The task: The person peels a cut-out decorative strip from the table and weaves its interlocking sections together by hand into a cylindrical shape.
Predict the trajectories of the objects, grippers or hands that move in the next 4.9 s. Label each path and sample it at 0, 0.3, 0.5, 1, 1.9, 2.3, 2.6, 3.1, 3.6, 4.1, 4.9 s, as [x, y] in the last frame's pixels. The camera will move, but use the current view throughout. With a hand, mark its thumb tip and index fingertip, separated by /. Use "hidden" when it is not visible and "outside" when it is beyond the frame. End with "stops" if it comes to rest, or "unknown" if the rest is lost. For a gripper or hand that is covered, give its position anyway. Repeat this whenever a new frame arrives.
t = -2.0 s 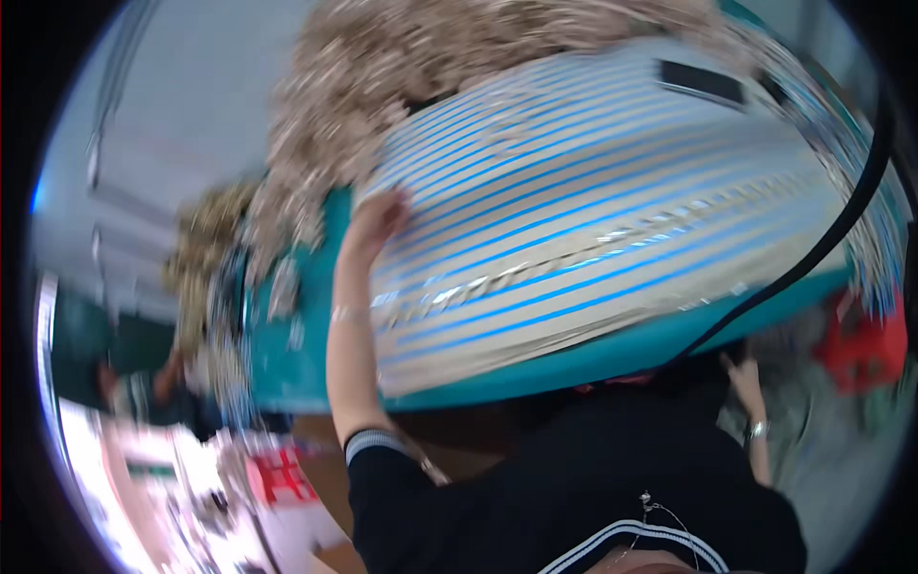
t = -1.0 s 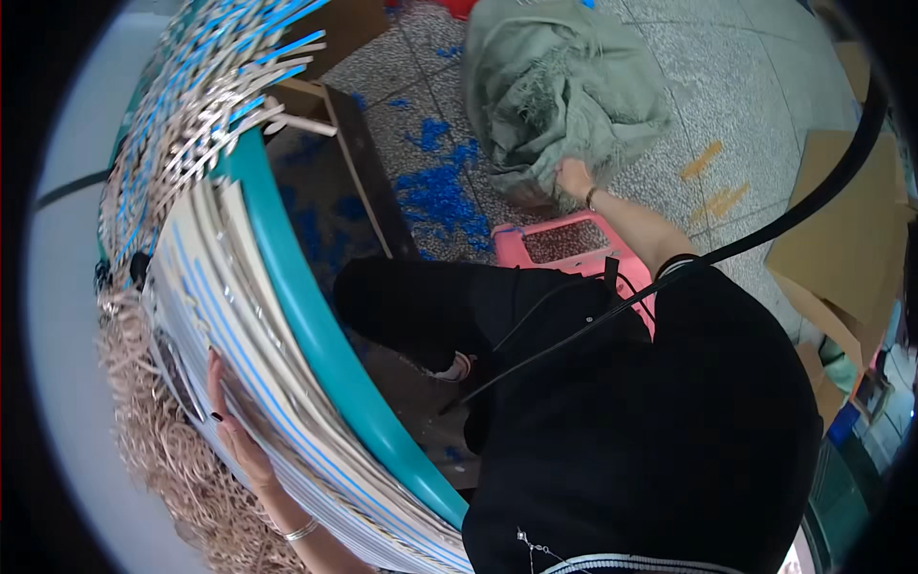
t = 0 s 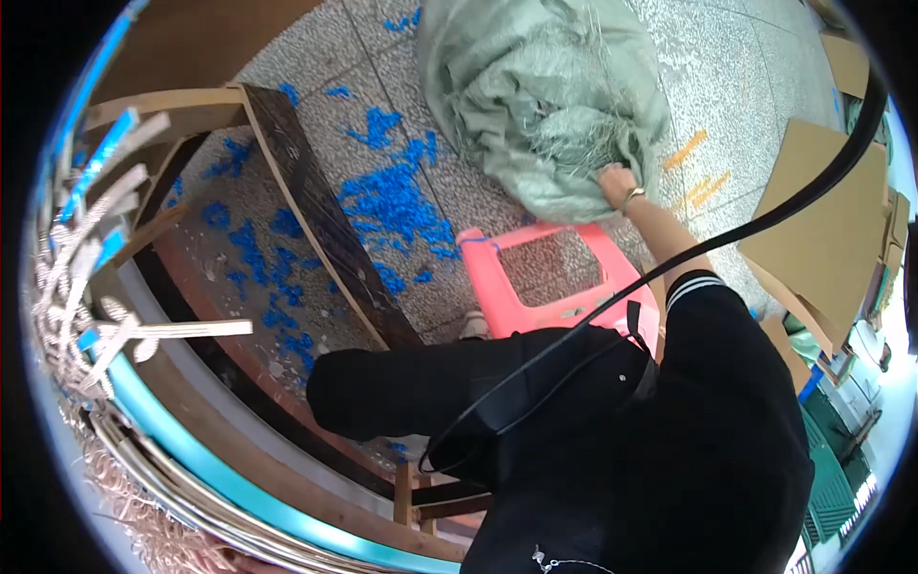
beige leaf-shaped decorative strip: [318, 419] [318, 419] [318, 419] [318, 419] [318, 419] [280, 426] [281, 469] [279, 533] [279, 533] hidden hidden
green woven sack: [545, 100] [544, 86] [541, 90] [523, 96] [554, 551] [554, 551] [554, 551] [554, 551] [554, 551] [542, 109] [549, 123]
left hand: [232, 556]/[210, 544] [236, 544]/[215, 531] [239, 545]/[219, 528] outside/[209, 536] outside/[192, 545] [212, 525]/[172, 527] [219, 525]/[169, 519] [127, 431]/[134, 420] [133, 423]/[140, 422] [128, 475]/[129, 452] [151, 510]/[140, 490]
right hand: [608, 182]/[605, 176] [555, 167]/[542, 153] [592, 154]/[592, 158] [631, 216]/[631, 212] [95, 374]/[95, 390] [100, 378]/[100, 383] [96, 384]/[79, 387] [93, 375]/[83, 384] unknown

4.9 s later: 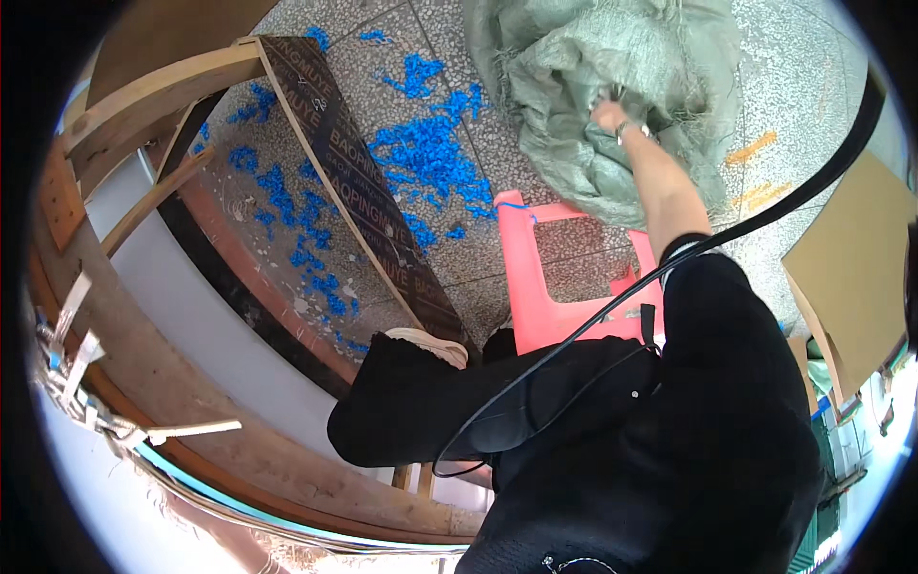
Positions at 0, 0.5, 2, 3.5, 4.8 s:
beige leaf-shaped decorative strip: hidden hidden [337, 502] [389, 531] [387, 527]
beige spiral coil strip: hidden [659, 136] [529, 535] outside outside
green woven sack: [605, 89] outside stops
left hand: [170, 477]/[160, 457] [139, 430]/[143, 422] [521, 542]/[521, 535] outside outside
right hand: [592, 116]/[592, 117] [671, 160]/[679, 143] [424, 561]/[420, 555] outside outside

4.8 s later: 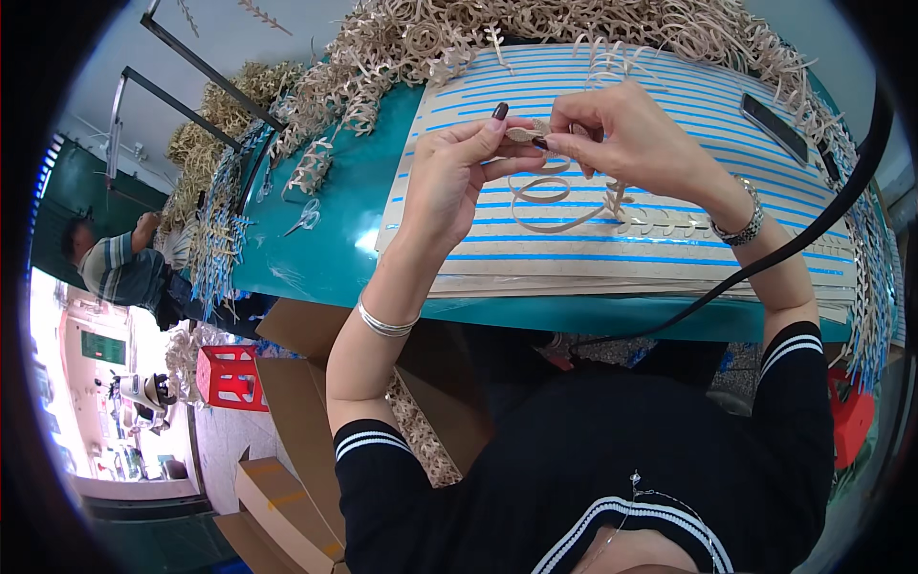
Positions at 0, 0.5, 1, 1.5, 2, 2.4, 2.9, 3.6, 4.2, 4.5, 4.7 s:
beige leaf-shaped decorative strip: [638, 220] [643, 217] [644, 214] [652, 203] [657, 199] [742, 223] [639, 235] [693, 218] [690, 196] [689, 192] [682, 189]
beige spiral coil strip: [545, 194] [536, 174] [525, 155] [529, 167] [540, 207] [543, 201] [490, 177] [544, 189] [586, 195] [606, 224] [608, 225]
left hand: [499, 115]/[527, 121] [520, 136]/[526, 130] [486, 131]/[493, 129] [468, 141]/[480, 137] [455, 154]/[473, 149] [523, 181]/[532, 147] [464, 184]/[479, 175] [488, 177]/[507, 168] [534, 185]/[539, 175] [547, 184]/[548, 181] [560, 175]/[558, 180]
right hand: [552, 139]/[568, 145] [554, 144]/[565, 145] [580, 170]/[588, 175] [569, 130]/[571, 112] [561, 155]/[549, 150] [548, 163]/[546, 156] [580, 204]/[575, 197] [618, 155]/[604, 162] [611, 154]/[603, 157] [619, 160]/[600, 157] [634, 169]/[602, 171]

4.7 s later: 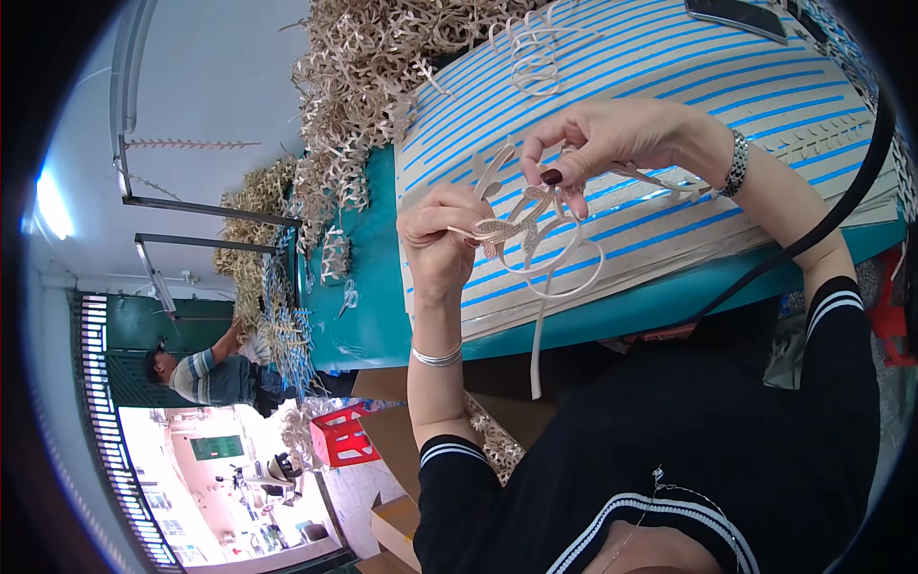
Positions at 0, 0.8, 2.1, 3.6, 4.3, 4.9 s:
beige leaf-shaped decorative strip: [624, 169] [457, 211] [522, 171] [539, 214] [507, 139] [542, 184]
beige spiral coil strip: [552, 251] [506, 252] [494, 219] [578, 262] [556, 203] [524, 210]
left hand: [479, 230]/[484, 231] [487, 238]/[481, 204] [451, 245]/[457, 237] [502, 245]/[500, 251] [517, 186]/[514, 155] [504, 201]/[505, 177]
right hand: [549, 185]/[536, 188] [489, 230]/[459, 203] [552, 148]/[562, 139] [554, 179]/[541, 187] [536, 167]/[535, 163] [599, 194]/[583, 150]

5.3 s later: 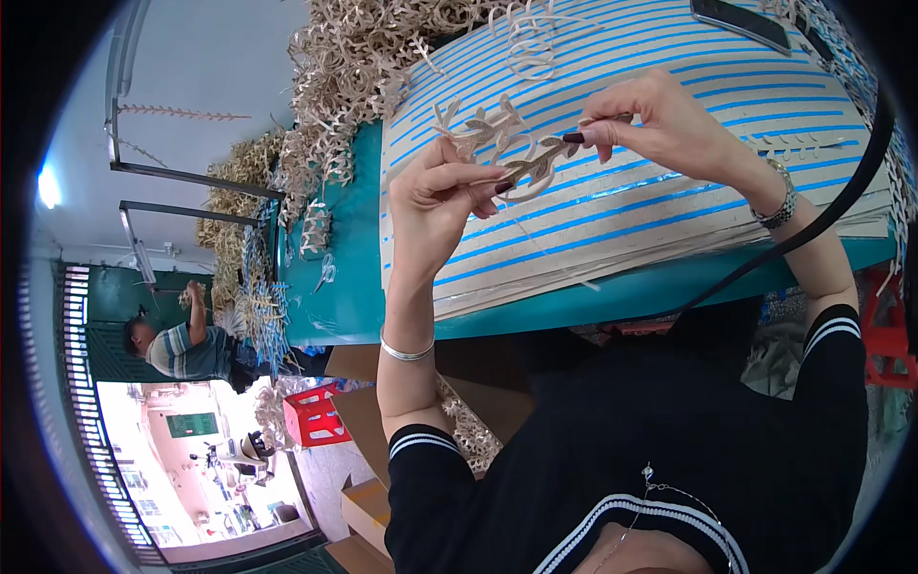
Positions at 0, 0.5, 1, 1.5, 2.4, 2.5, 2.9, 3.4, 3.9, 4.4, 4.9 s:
beige leaf-shaped decorative strip: [528, 161] [524, 153] [523, 161] [518, 98] [485, 118] [475, 115] [504, 120] [509, 127] [507, 122] [500, 125] [517, 117]
beige spiral coil strip: [519, 179] [536, 182] [550, 196] [550, 164] [502, 149] [505, 154] [525, 155] [546, 170] [544, 179] [536, 180] [547, 164]
left hand: [492, 188]/[499, 170] [494, 189]/[500, 180] [501, 199]/[495, 188] [516, 172]/[522, 132] [474, 167]/[480, 147] [473, 167]/[479, 149] [482, 181]/[488, 162] [493, 193]/[488, 175] [485, 195]/[486, 175] [501, 177]/[495, 175] [512, 172]/[514, 141]
right hand: [585, 135]/[588, 140] [572, 129]/[573, 133] [562, 147]/[563, 158] [549, 134]/[541, 128] [618, 117]/[611, 114] [623, 113]/[619, 131] [612, 84]/[629, 93] [588, 94]/[600, 105] [572, 111]/[584, 127] [567, 130]/[560, 157] [574, 113]/[573, 135]

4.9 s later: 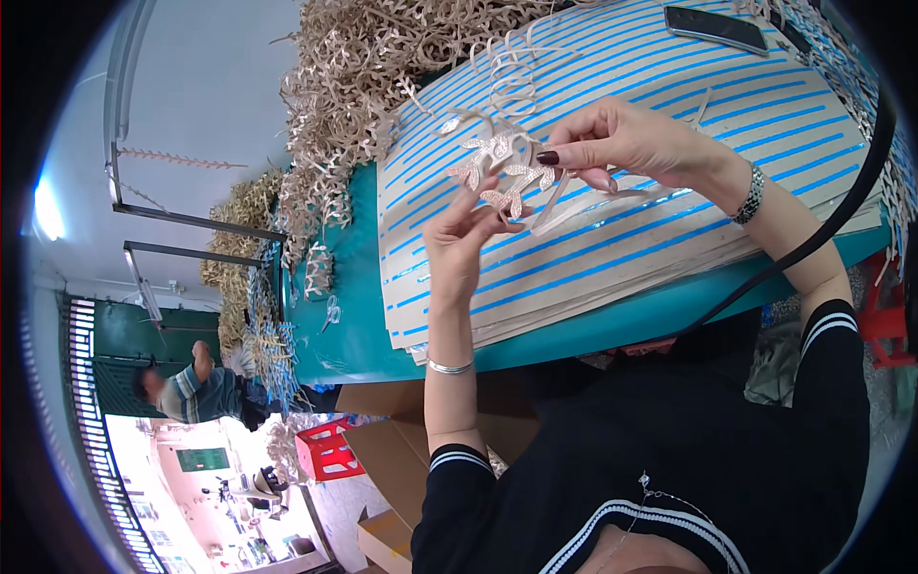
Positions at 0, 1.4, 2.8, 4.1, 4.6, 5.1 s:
beige leaf-shaped decorative strip: [502, 162] [525, 197] [525, 194] [527, 193] [522, 199] [535, 206]
beige spiral coil strip: [534, 205] [548, 222] [543, 223] [543, 214] [540, 221] [550, 232]
left hand: [502, 214]/[502, 183] [544, 236]/[548, 231] [538, 246]/[546, 242] [555, 245]/[553, 235] [537, 256]/[541, 249] [536, 264]/[547, 260]
right hand: [554, 157]/[556, 177] [618, 203]/[605, 175] [596, 177]/[605, 178] [590, 166]/[598, 166] [577, 198]/[578, 202] [585, 215]/[568, 206]

